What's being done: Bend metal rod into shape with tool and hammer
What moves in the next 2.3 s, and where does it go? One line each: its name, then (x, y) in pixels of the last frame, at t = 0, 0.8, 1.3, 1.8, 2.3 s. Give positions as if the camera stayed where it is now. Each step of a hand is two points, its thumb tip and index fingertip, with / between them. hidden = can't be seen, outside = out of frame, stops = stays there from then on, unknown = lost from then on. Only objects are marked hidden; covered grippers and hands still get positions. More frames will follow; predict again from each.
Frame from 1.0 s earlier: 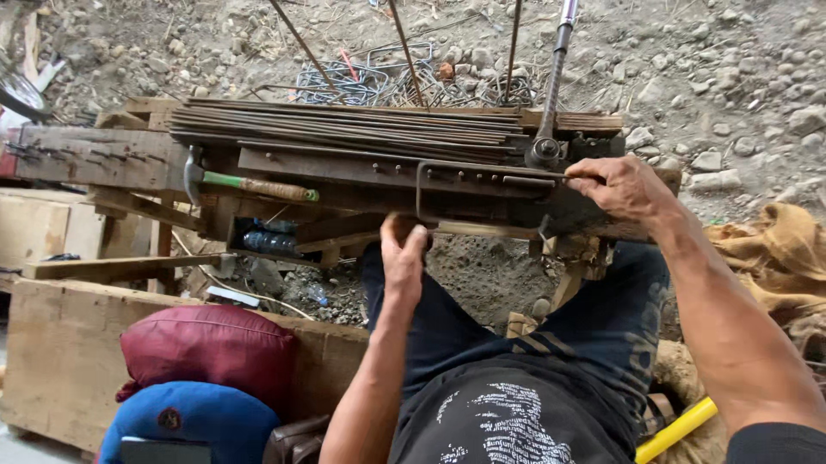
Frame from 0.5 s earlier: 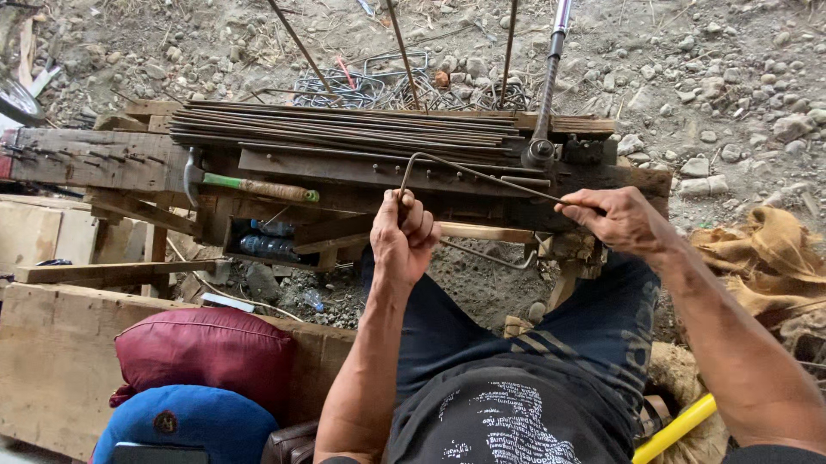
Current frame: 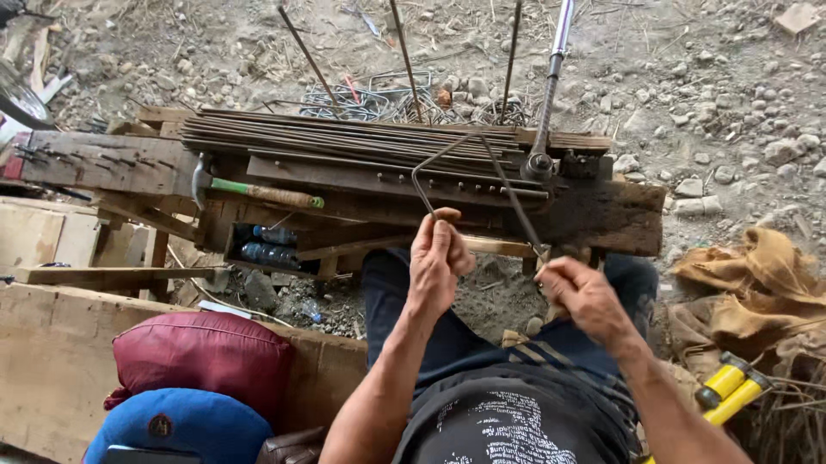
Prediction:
bent metal rod: (480, 139) (520, 183) (508, 180) (502, 192) (514, 189)
left hand: (441, 220)/(453, 211) (453, 266)/(451, 237) (431, 226)/(429, 221) (434, 197)/(432, 197) (446, 230)/(455, 230)
right hand: (542, 274)/(536, 278) (565, 230)/(563, 230) (551, 211)/(538, 214) (558, 184)/(554, 194) (691, 226)/(742, 197)

